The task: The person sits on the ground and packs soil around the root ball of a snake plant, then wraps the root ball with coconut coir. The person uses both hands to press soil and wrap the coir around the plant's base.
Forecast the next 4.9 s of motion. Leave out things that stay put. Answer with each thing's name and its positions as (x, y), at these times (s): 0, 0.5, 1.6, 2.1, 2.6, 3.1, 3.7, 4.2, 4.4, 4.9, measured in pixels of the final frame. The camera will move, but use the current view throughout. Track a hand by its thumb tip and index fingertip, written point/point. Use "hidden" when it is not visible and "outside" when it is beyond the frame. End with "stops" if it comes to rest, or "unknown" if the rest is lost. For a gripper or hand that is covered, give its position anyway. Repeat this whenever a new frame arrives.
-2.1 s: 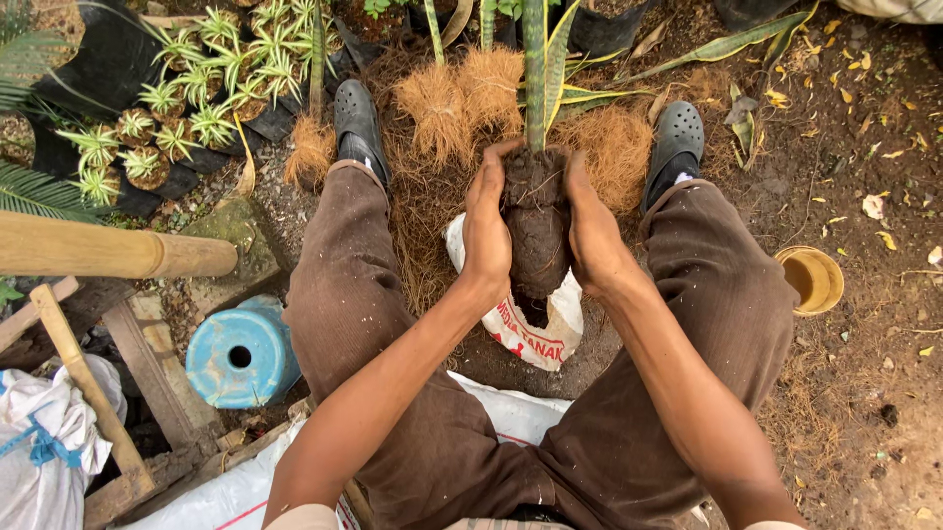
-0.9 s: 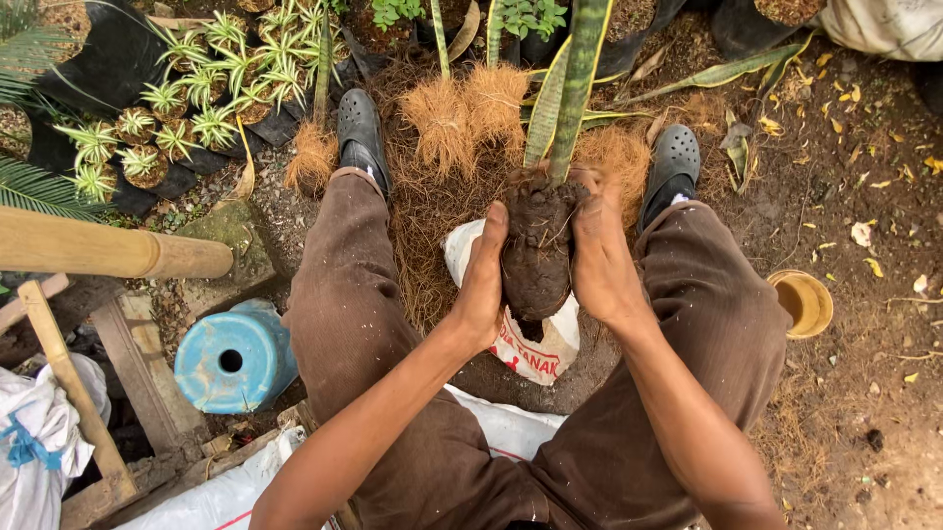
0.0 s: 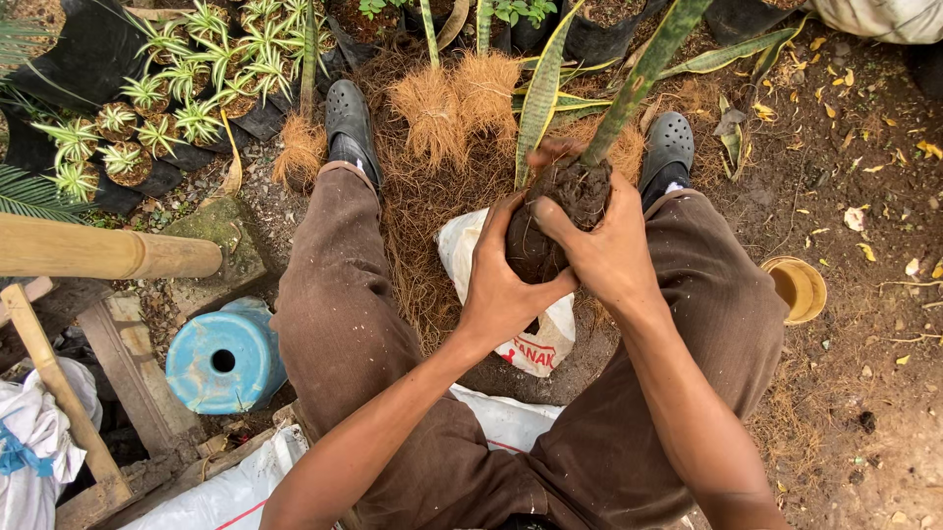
snake plant with soil root ball: (557, 218) (566, 231) (578, 234) (595, 247) (581, 210) (601, 199) (582, 201) (571, 213) (573, 226) (564, 206)
left hand: (580, 271)/(542, 195) (591, 280)/(549, 205) (595, 299)/(572, 213) (588, 300)/(561, 204) (596, 273)/(579, 220) (609, 253)/(593, 200) (592, 261)/(576, 203) (581, 273)/(565, 215) (587, 285)/(573, 228) (585, 262)/(556, 202)
right hand: (539, 197)/(551, 148) (556, 169)/(561, 160) (596, 166)/(588, 179) (611, 178)/(617, 172) (566, 181)/(581, 152) (595, 158)/(618, 133) (562, 195)/(593, 131) (571, 203)/(576, 148) (563, 186)/(576, 174) (542, 195)/(552, 164)

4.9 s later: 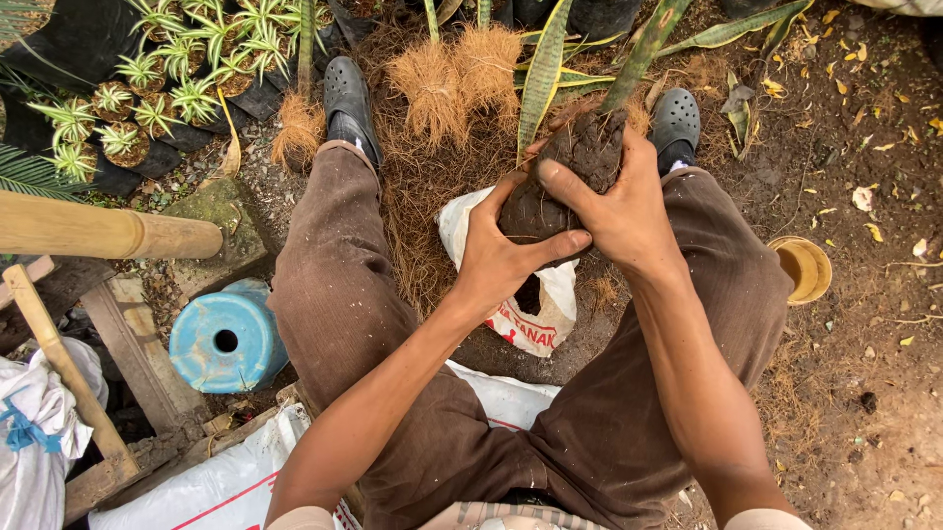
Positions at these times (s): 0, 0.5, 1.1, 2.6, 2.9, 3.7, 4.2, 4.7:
snake plant with soil root ball: (563, 184) (576, 219) (553, 200) (542, 219) (573, 249) (559, 209) (551, 199) (535, 196)
left hand: (583, 240)/(555, 181) (589, 273)/(578, 208) (507, 190)/(542, 203) (494, 199)/(530, 200) (553, 214)/(563, 230) (535, 204)/(540, 187) (516, 179)/(521, 179) (495, 187)/(516, 171)
right hand: (540, 172)/(551, 141) (574, 168)/(591, 177) (570, 175)/(545, 144) (648, 157)/(553, 115) (635, 138)/(613, 204) (596, 132)/(577, 114) (559, 152)/(537, 143) (539, 182)/(557, 117)

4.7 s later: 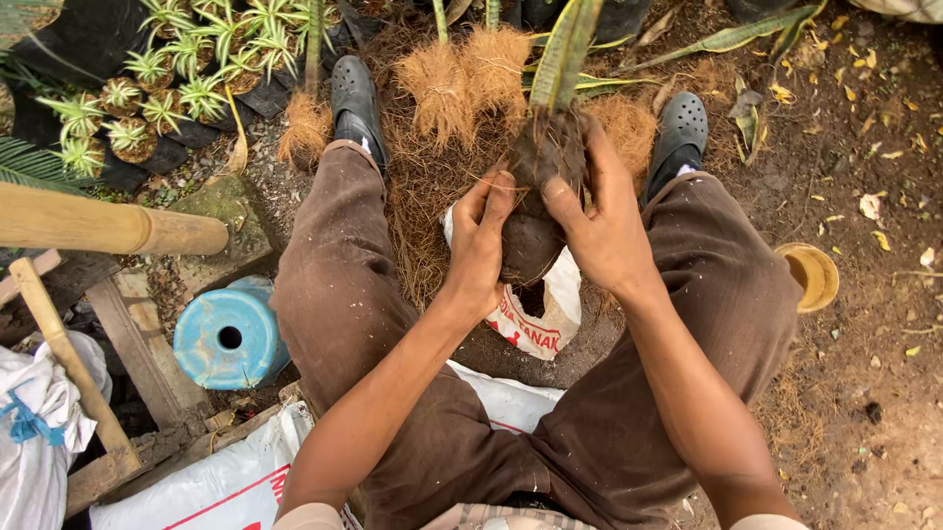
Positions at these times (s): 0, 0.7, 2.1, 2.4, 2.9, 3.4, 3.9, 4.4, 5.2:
snake plant with soil root ball: (542, 194) (516, 176) (510, 191) (521, 199) (524, 178) (510, 190) (514, 193) (520, 212) (519, 217)
left hand: (502, 184)/(523, 169) (501, 191)/(496, 153) (448, 178)/(489, 164) (473, 178)/(499, 164) (498, 183)/(496, 163) (440, 174)/(474, 145) (460, 175)/(492, 165) (465, 177)/(511, 183) (478, 189)/(507, 186)
right hand: (546, 180)/(566, 115) (531, 190)/(551, 130) (556, 191)/(550, 136) (576, 173)/(552, 133) (540, 190)/(561, 146) (560, 180)/(546, 133) (560, 174)/(536, 133) (580, 177)/(538, 127) (530, 207)/(536, 143)

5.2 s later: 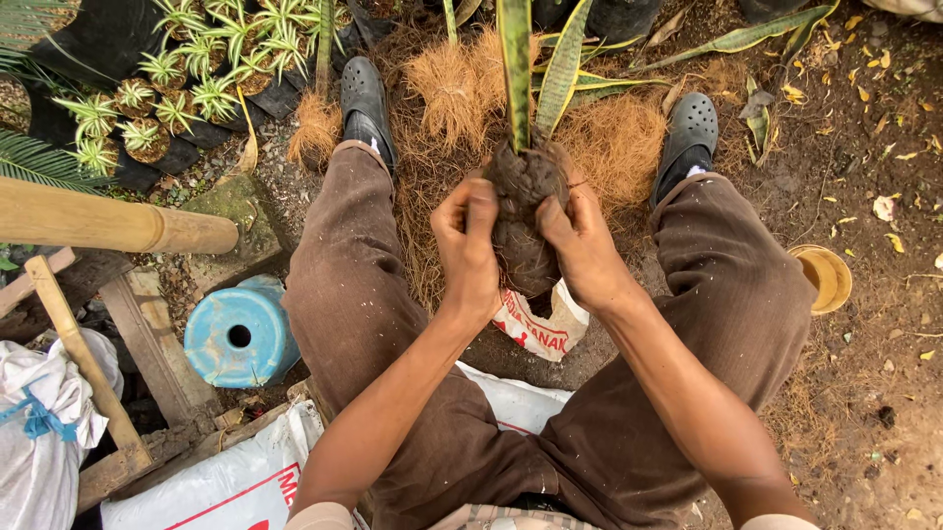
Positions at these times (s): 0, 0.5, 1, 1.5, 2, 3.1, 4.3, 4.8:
snake plant with soil root ball: (526, 216) (528, 216) (541, 224) (550, 234) (519, 178) (499, 194) (492, 186) (487, 191)
small white soil sack with red lettering: (538, 315) (538, 315) (538, 315) (538, 315) (538, 315) (527, 310) (540, 288) (537, 292)
left hand: (486, 188)/(514, 185) (492, 183)/(508, 175) (516, 193)/(534, 180) (528, 193)/(549, 191) (476, 191)/(485, 155) (429, 178)/(471, 136) (421, 173)/(468, 132) (417, 171)/(469, 133)
right hand: (538, 206)/(544, 142) (535, 199)/(578, 112) (572, 187)/(567, 108) (608, 164)/(550, 144) (526, 208)/(526, 186) (495, 242)/(493, 218) (511, 301)/(513, 270) (509, 299)/(521, 269)

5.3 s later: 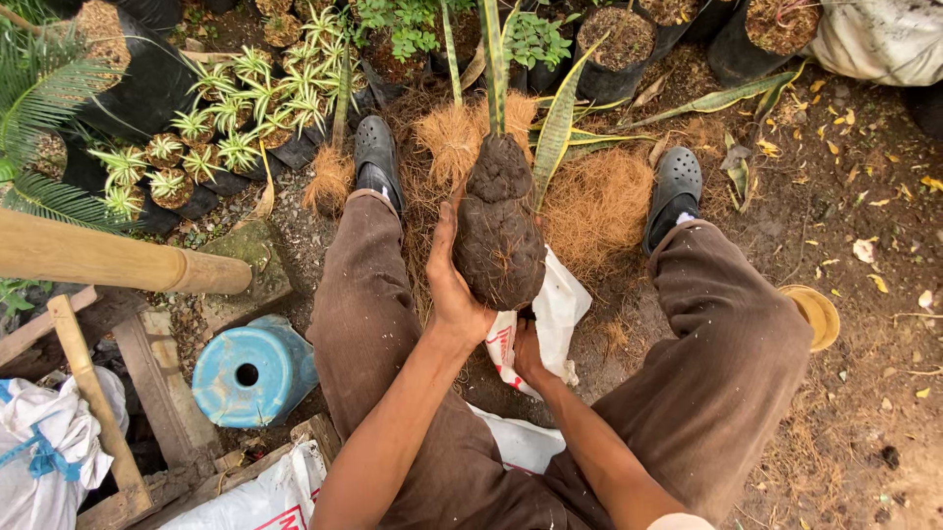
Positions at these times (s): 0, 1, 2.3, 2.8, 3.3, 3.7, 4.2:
snake plant with soil root ball: (500, 225) (498, 240) stops
right hand: (516, 343)/(521, 317) (517, 308)/(515, 322) (513, 311)/(505, 324) (528, 301)/(519, 317) (533, 309)/(513, 314) stops

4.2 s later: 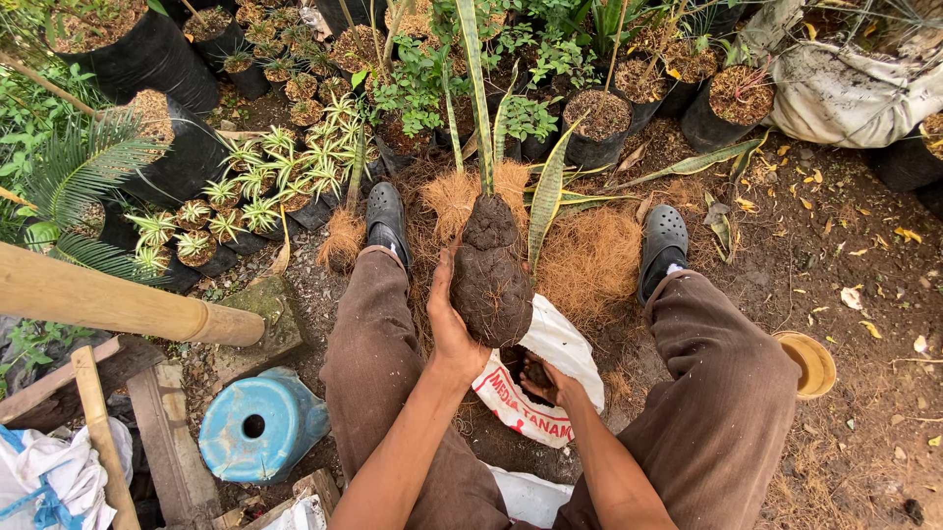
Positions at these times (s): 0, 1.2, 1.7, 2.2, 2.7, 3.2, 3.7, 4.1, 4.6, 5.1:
snake plant with soil root ball: (492, 274) (492, 275) (490, 273) (493, 275) (490, 273) (477, 260) (488, 259) (487, 258) (486, 260) (494, 262)
small lump of dark soil: (535, 372) (533, 370) (532, 363) (519, 367) (544, 338) (573, 303) (573, 249) (593, 244) (595, 245) (588, 256)
left hand: (444, 257)/(474, 235) (443, 257)/(477, 233) (440, 258)/(473, 236) (440, 259)/(474, 234) (439, 261)/(466, 234) (422, 248)/(459, 222) (431, 246)/(468, 221) (434, 241)/(473, 215) (432, 249)/(466, 222) (438, 251)/(467, 223)
right hand: (529, 346)/(518, 361) (528, 335)/(518, 347) (541, 341)/(513, 345) (511, 341)/(512, 358) (541, 305)/(546, 326) (567, 259)/(557, 264) (580, 176)/(584, 238) (604, 197)/(591, 247) (634, 197)/(575, 229) (628, 211)/(581, 254)

